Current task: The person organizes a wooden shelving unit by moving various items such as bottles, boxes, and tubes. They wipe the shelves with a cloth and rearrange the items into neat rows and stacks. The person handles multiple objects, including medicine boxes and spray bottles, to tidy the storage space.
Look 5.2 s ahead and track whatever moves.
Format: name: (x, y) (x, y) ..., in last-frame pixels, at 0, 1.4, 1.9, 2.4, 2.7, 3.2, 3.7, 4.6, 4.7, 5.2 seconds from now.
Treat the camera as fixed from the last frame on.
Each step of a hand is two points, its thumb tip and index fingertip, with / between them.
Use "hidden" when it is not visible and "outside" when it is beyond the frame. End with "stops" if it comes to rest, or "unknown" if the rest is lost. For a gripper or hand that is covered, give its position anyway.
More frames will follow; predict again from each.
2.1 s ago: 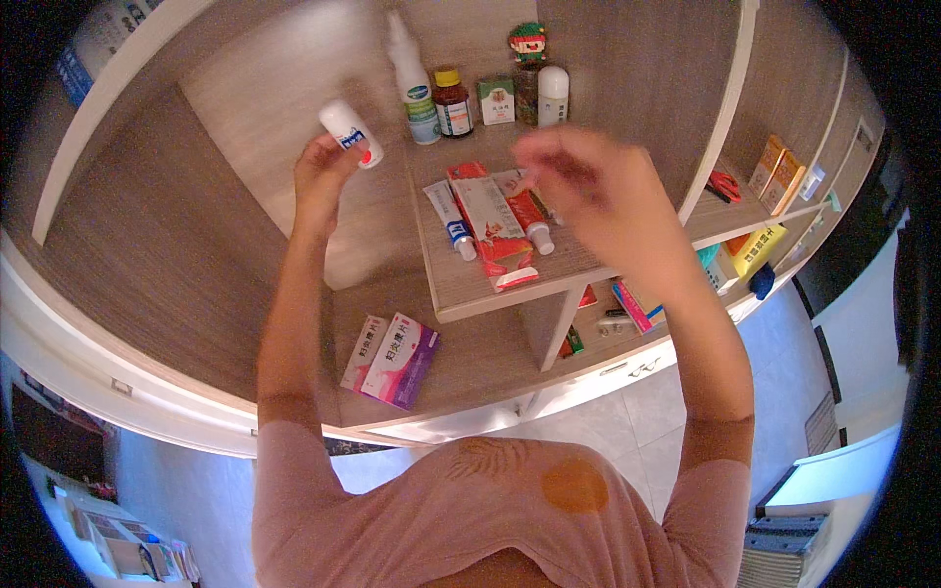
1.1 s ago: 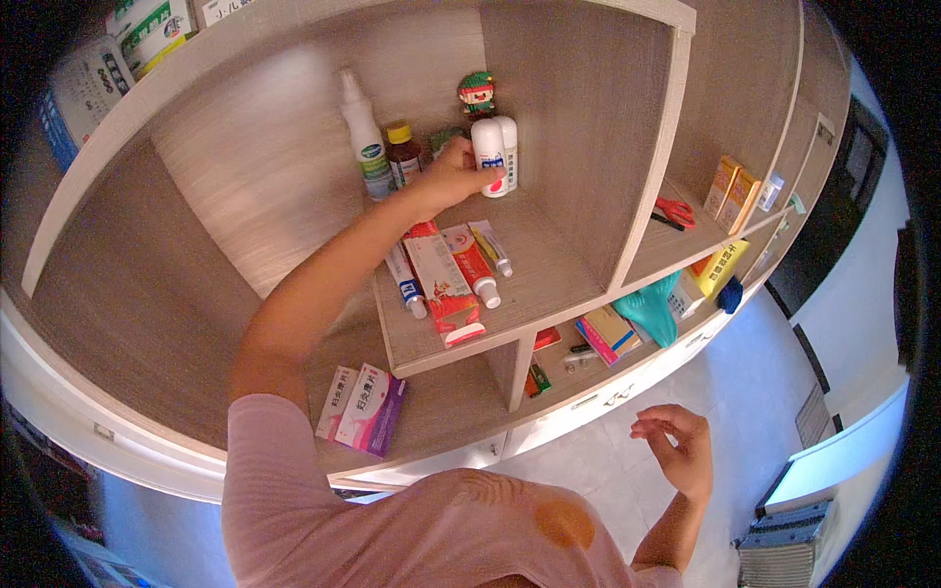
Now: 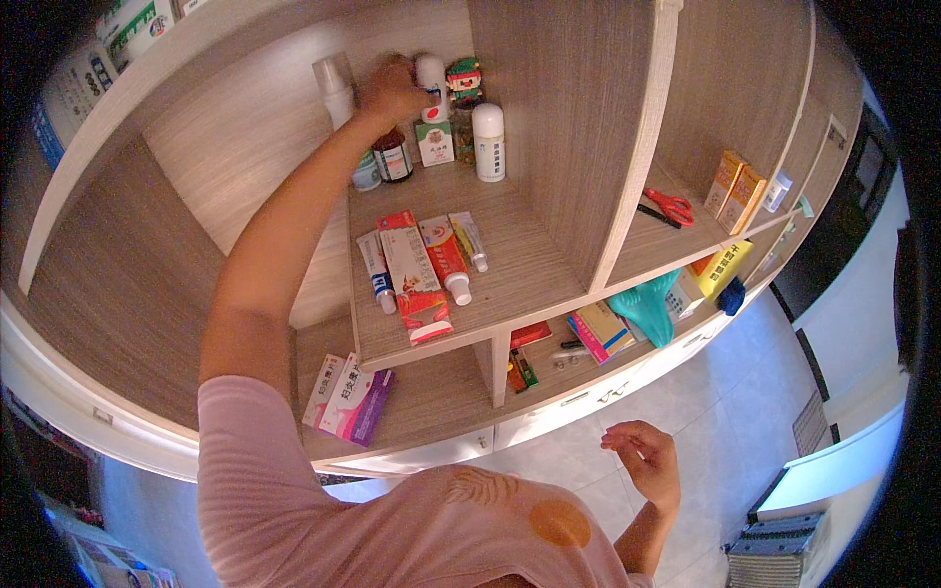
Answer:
white bottle with blue and red label: (432, 88) (392, 75) (388, 74) (384, 73) (418, 71) (472, 75) stops
green and red elf figurine: (465, 81) (465, 81) (467, 76) (438, 50) (481, 160) (667, 405) (676, 416) (670, 423) (657, 417) (510, 360)
left hand: (433, 100)/(412, 78) (402, 85)/(392, 75) (392, 88)/(381, 73) (387, 86)/(378, 67) (419, 86)/(408, 72) (473, 86)/(461, 75) (470, 103)/(454, 85) (436, 86)/(429, 73) (456, 122)/(461, 112) (482, 396)/(519, 354)
right hand: (616, 444)/(610, 435) (540, 293)/(526, 272) (471, 69)/(478, 61) (454, 69)/(458, 48) (467, 180)/(474, 123) (651, 414)/(676, 379) (667, 427)/(688, 395) (661, 439)/(685, 401) (650, 435)/(678, 392) (519, 393)/(546, 334)

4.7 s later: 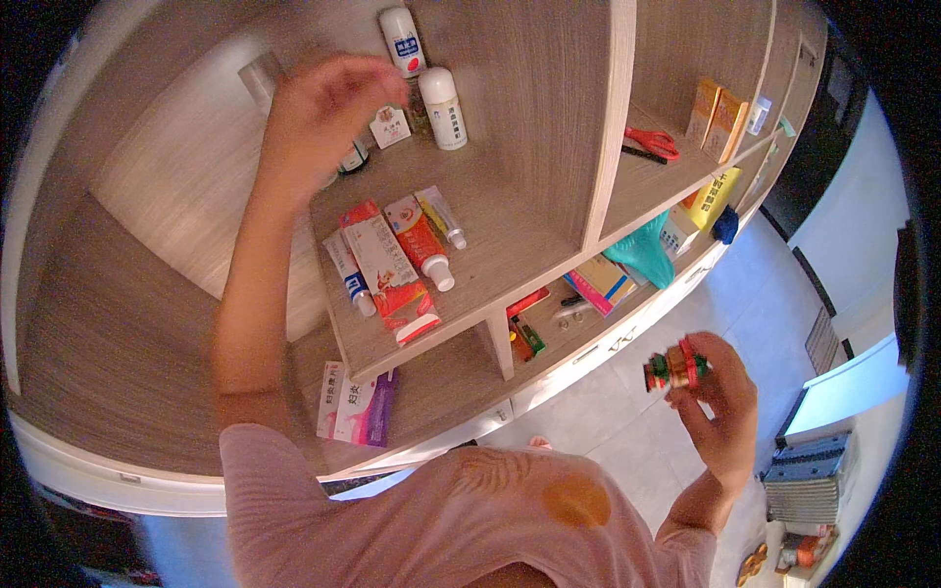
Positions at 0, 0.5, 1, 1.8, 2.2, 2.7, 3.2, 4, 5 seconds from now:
green and red elf figurine: (676, 369) (507, 345) (381, 147) (346, 64) (340, 74) (364, 78) stops
left hand: (397, 94)/(402, 82) (483, 391)/(515, 340) (385, 154)/(373, 122) (340, 74)/(334, 44) (334, 81)/(332, 58) (358, 83)/(356, 58) (362, 81)/(366, 54) (419, 129)/(403, 107) (406, 349)/(387, 270)
right hand: (672, 390)/(694, 341) (524, 377)/(542, 308) (618, 358)/(617, 342) (652, 378)/(648, 373) (649, 379)/(645, 374) (643, 383)/(638, 378) (633, 387)/(629, 381) (621, 391)/(617, 381) (506, 327)/(478, 303)

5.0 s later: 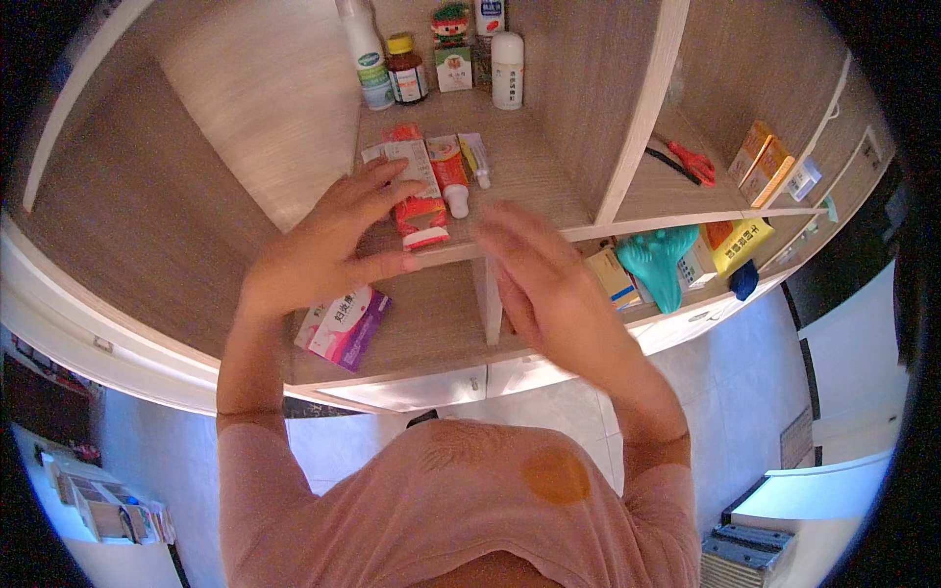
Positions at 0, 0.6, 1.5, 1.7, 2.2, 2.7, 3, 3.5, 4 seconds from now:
long red and white carton: (415, 185) (473, 165) (481, 178) (474, 181) (471, 184) (460, 167) stops
orange-red tube with white cap: (450, 175) (508, 137) (509, 154) (498, 154) stops
small yellow and white tube: (475, 159) hidden hidden hidden (520, 135) (531, 147) stops
white and blue tube: (373, 156) (373, 156) (373, 156) (373, 156) (373, 156) (388, 171) (411, 175) stops
left hand: (407, 265)/(415, 188) (469, 227)/(471, 165) (502, 220)/(498, 155) (488, 187)/(495, 130) (497, 187)/(494, 150) (392, 220)/(405, 168) (422, 226)/(428, 155) (442, 208)/(443, 155) (371, 401)/(375, 385)
right hand: (506, 272)/(487, 239) (511, 170)/(507, 156) (516, 150)/(526, 160) (507, 148)/(523, 162) (496, 158)/(504, 151) (549, 225)/(545, 210) (565, 263)/(565, 243) (601, 307)/(599, 287) (530, 378)/(519, 367)

